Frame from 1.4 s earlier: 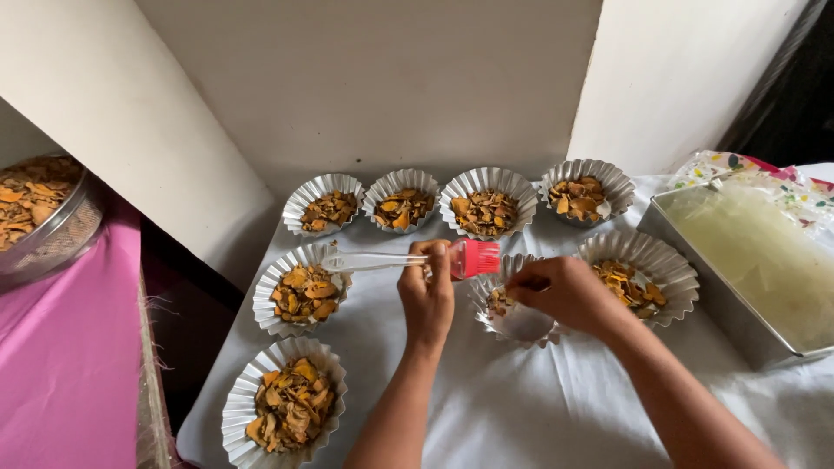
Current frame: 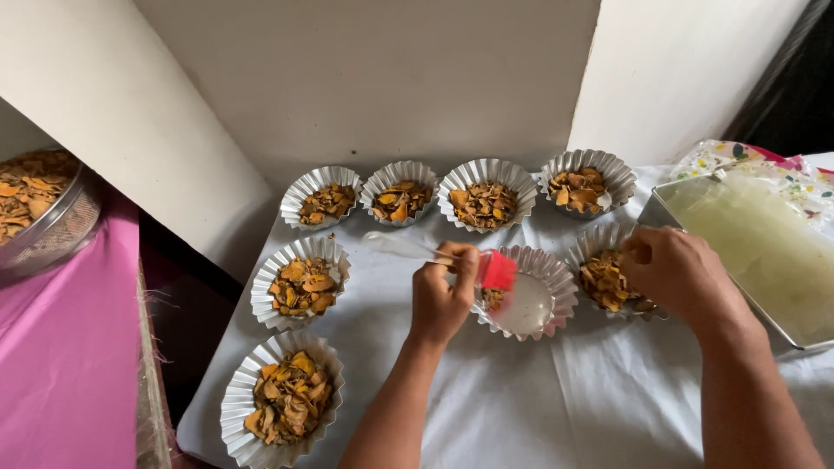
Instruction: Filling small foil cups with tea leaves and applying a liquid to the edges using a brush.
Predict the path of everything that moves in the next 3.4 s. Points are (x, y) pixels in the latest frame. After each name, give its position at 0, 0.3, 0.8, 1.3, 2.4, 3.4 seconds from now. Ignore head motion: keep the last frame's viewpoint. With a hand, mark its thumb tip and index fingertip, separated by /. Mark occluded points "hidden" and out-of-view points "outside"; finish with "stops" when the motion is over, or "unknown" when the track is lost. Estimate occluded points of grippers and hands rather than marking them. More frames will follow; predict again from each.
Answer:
red silicone brush with clear handle: (443, 257) (425, 254) (413, 253) (411, 253) (458, 265) (414, 258)
fluted foil cup: (524, 293) (524, 293) (524, 293) (524, 293) (524, 293) (639, 415)
pinch of dried tea leaves: (493, 300) (493, 300) (492, 291) hidden (611, 268) hidden
left hand: (471, 255)/(476, 259) (449, 243)/(458, 246) (435, 242)/(445, 248) (435, 241)/(444, 244) (482, 264)/(480, 279) (446, 247)/(451, 256)
right hand: (636, 261)/(635, 269) (517, 301)/(506, 279) (497, 288)/(499, 293) (488, 301)/(489, 298) (627, 263)/(621, 266) outside/(648, 465)

